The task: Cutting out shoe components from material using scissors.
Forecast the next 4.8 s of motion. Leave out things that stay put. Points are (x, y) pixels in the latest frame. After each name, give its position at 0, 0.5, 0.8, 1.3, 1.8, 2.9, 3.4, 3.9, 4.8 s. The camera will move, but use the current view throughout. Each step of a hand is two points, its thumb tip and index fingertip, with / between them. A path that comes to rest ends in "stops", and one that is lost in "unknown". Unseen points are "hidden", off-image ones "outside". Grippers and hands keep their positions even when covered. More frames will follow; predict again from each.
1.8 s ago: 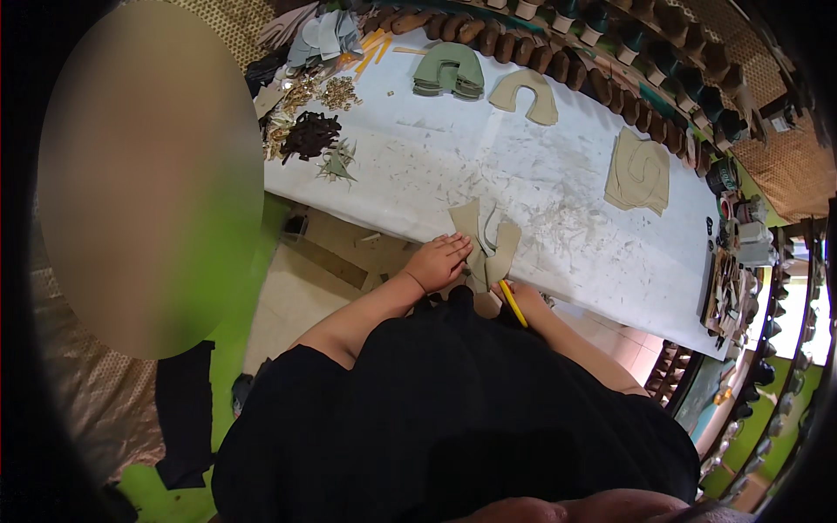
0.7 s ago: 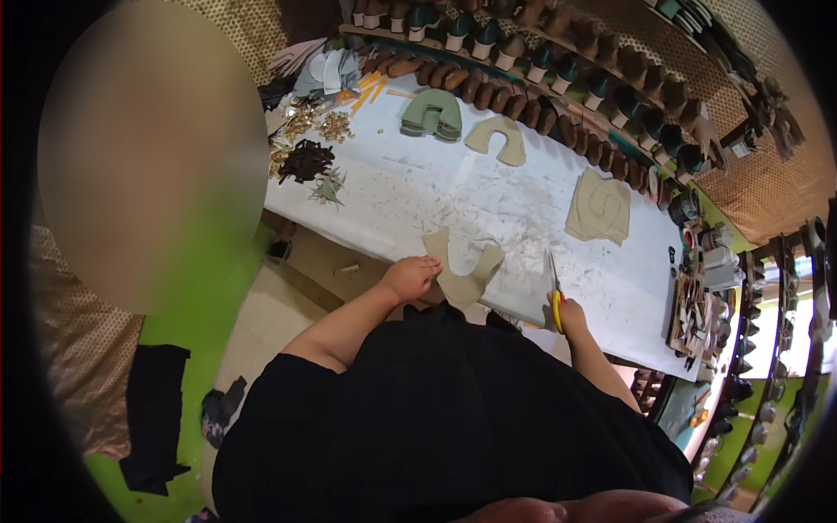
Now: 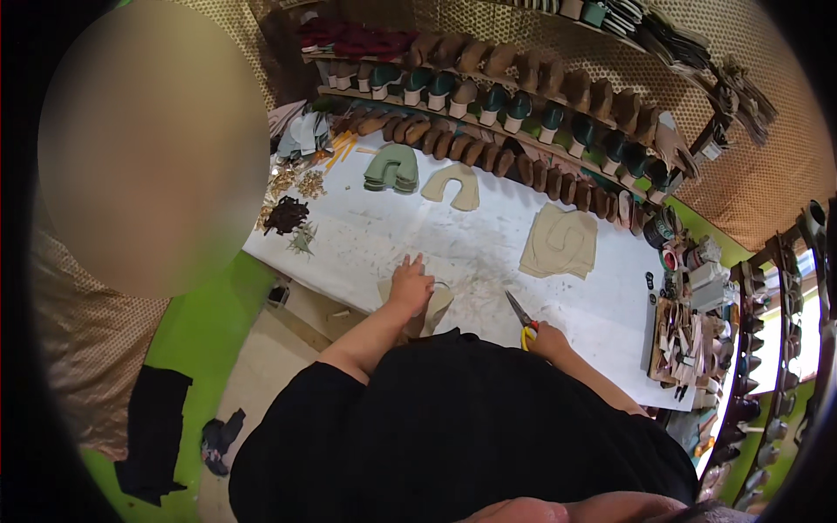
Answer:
scissors with red and yellow handles: (526, 324) (525, 322) (528, 322) (518, 298) (510, 309) (506, 307) (506, 306) (502, 307) (495, 310)
beige U-shaped shoe upper piece: (430, 303) (430, 303) (430, 303) (430, 303) (408, 301) (380, 285) (384, 286) (383, 206) (415, 276)
left hand: (428, 286)/(428, 282) (381, 268)/(380, 268) (310, 243)/(302, 241) (371, 310)/(374, 326) (410, 289)/(413, 293) (366, 286)/(363, 283) (369, 280)/(368, 280) (376, 210)/(374, 205) (383, 287)/(363, 273)
right hand: (525, 336)/(541, 330) (525, 338)/(539, 329) (528, 337)/(542, 328) (509, 308)/(505, 313) (502, 317)/(496, 320) (501, 313)/(495, 320) (499, 313)/(494, 319) (497, 312)/(490, 320) (494, 316)/(490, 328)

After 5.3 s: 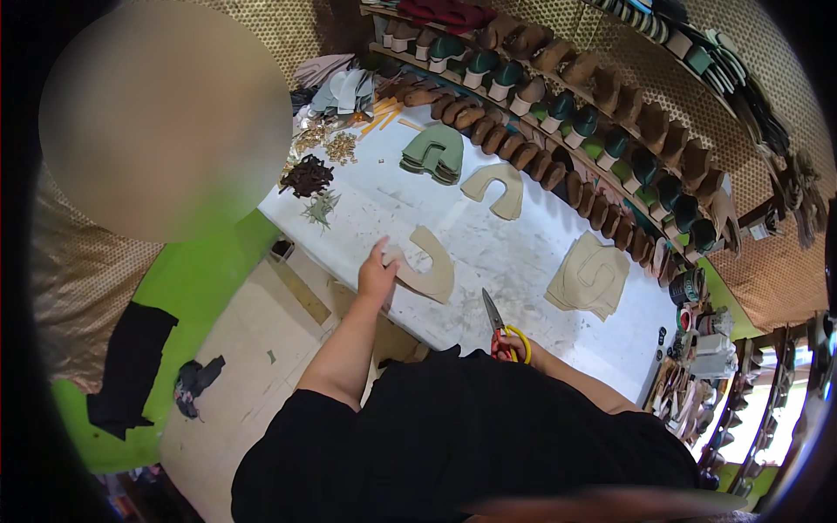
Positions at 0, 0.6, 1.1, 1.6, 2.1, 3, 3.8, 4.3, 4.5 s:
scissors with red and yellow handles: (501, 329) (480, 327) (443, 289) (435, 288) (430, 293) (429, 296) (421, 298) stops
left hand: (397, 266)/(387, 242) (405, 282)/(380, 250) (395, 280)/(382, 253) unknown
right hand: (500, 338)/(497, 349) (480, 332)/(485, 343) (443, 292)/(462, 306) (434, 289)/(453, 306) (424, 300)/(447, 307) (433, 312)/(451, 299) (419, 316)/(441, 306) stops

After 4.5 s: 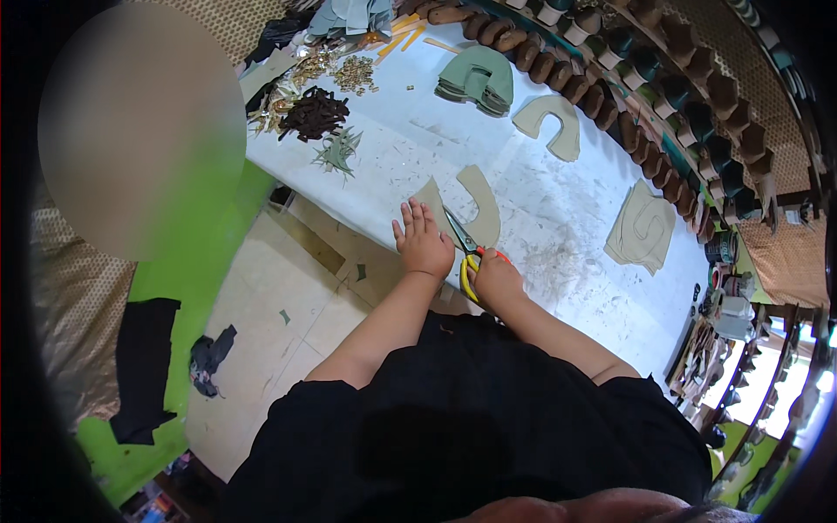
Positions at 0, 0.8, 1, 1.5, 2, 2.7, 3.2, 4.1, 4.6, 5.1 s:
beige U-shaped shoe upper piece: (480, 229) (480, 229) (480, 229) (480, 229) (475, 226) (474, 225) (472, 228) (469, 218) (462, 224) (461, 226)
right hand: (467, 271)/(490, 262) (477, 249)/(486, 276) (472, 251)/(483, 277) (487, 242)/(480, 275) (490, 238)/(480, 268) (478, 242)/(477, 274) (469, 252)/(483, 275) (460, 261)/(492, 246) (457, 261)/(486, 252) (461, 251)/(471, 265)

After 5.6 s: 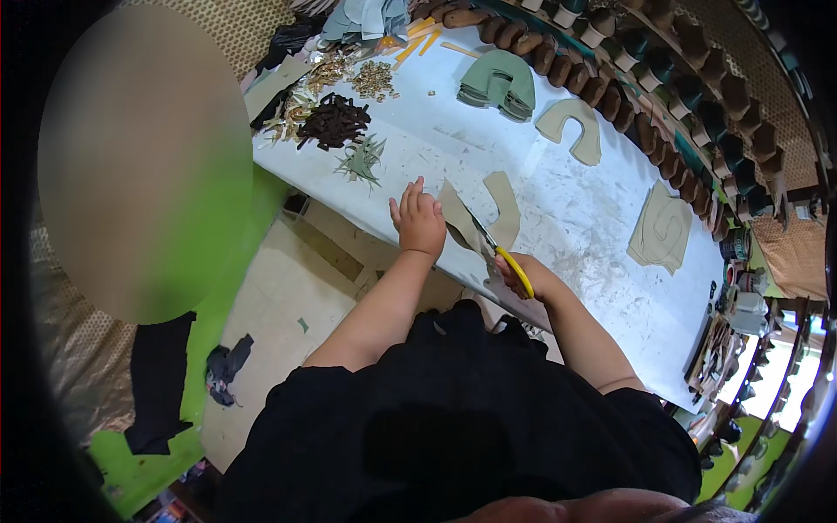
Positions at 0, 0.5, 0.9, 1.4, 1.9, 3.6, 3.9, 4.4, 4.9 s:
scissors with red and yellow handles: (494, 247) (493, 247) (493, 246) (493, 245) (488, 243) (486, 236) (483, 232) (502, 230) (492, 243)
left hand: (438, 205)/(432, 202) (451, 222)/(452, 190) (459, 234)/(469, 216) (460, 235)/(468, 221) stops
right hand: (494, 258)/(504, 273) (491, 256)/(502, 278) (493, 251)/(504, 275) (490, 250)/(502, 277) (480, 255)/(499, 268) (486, 255)/(508, 249) (484, 253)/(507, 246) (500, 233)/(509, 259) (495, 242)/(506, 276)

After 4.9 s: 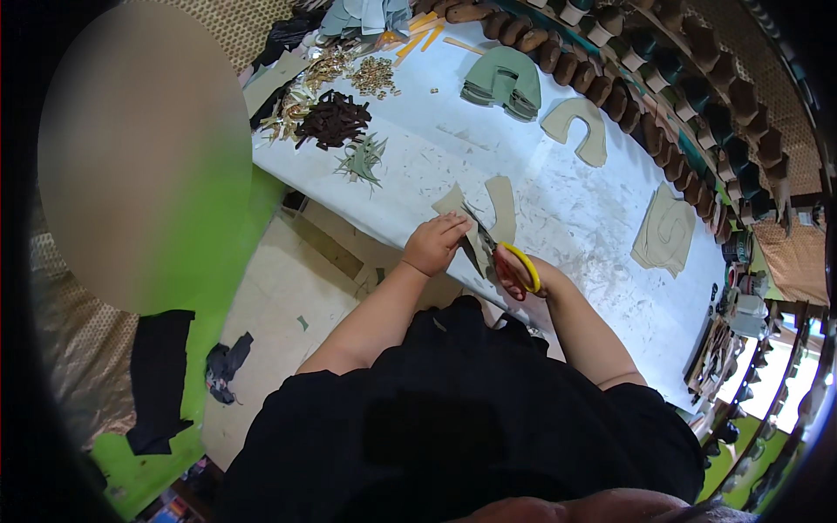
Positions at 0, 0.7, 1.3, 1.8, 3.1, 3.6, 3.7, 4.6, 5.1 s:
scissors with red and yellow handles: (496, 246) (488, 239) (487, 240) (487, 240) (489, 234) (485, 228) (485, 226) (568, 246) (567, 245)
left hand: (457, 235)/(468, 224) (459, 237)/(471, 224) (461, 238)/(471, 225) (461, 240)/(472, 225) (465, 247)/(475, 235) (465, 248)/(475, 236) (464, 248)/(475, 236) (460, 220)/(461, 207) (456, 197)/(457, 194)
right hand: (499, 245)/(509, 279) (490, 243)/(496, 271) (486, 247)/(497, 273) (486, 245)/(491, 271) (485, 244)/(502, 263) (480, 238)/(499, 257) (480, 237)/(498, 256) (567, 285)/(590, 260) (570, 285)/(596, 264)

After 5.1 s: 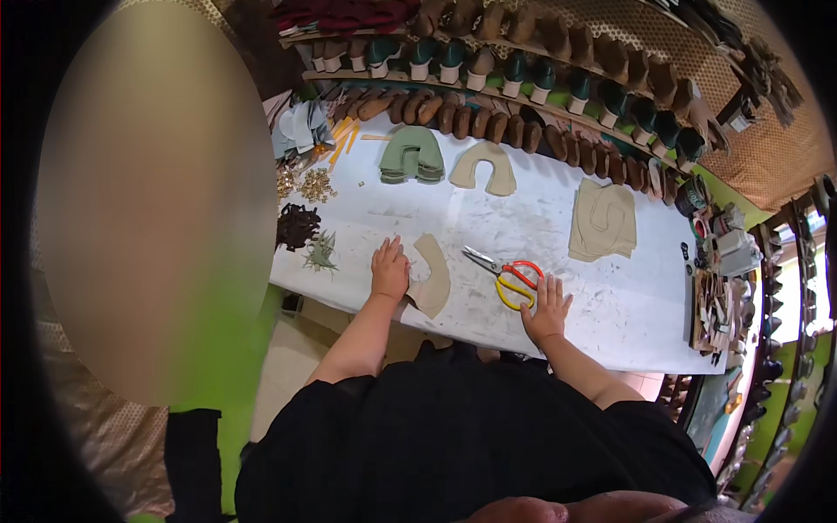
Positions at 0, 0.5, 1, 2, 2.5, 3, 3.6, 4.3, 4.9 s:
beige U-shaped shoe upper piece: (430, 286) (430, 286) (428, 288) (425, 244) (436, 242) (411, 270) (406, 270) (411, 270) (400, 274)
left hand: (404, 264)/(403, 261) (317, 280)/(309, 270) (402, 299)/(393, 303) (407, 235)/(406, 230) (433, 236)/(449, 219) (393, 270)/(391, 241) (394, 276)/(394, 248) (404, 259)/(402, 252) (384, 276)/(375, 263)
right hand: (525, 306)/(543, 279) (525, 307)/(542, 281) (525, 305)/(542, 279) (575, 323)/(580, 293) (570, 321)/(583, 293) (562, 311)/(588, 293) (571, 308)/(596, 292) unknown

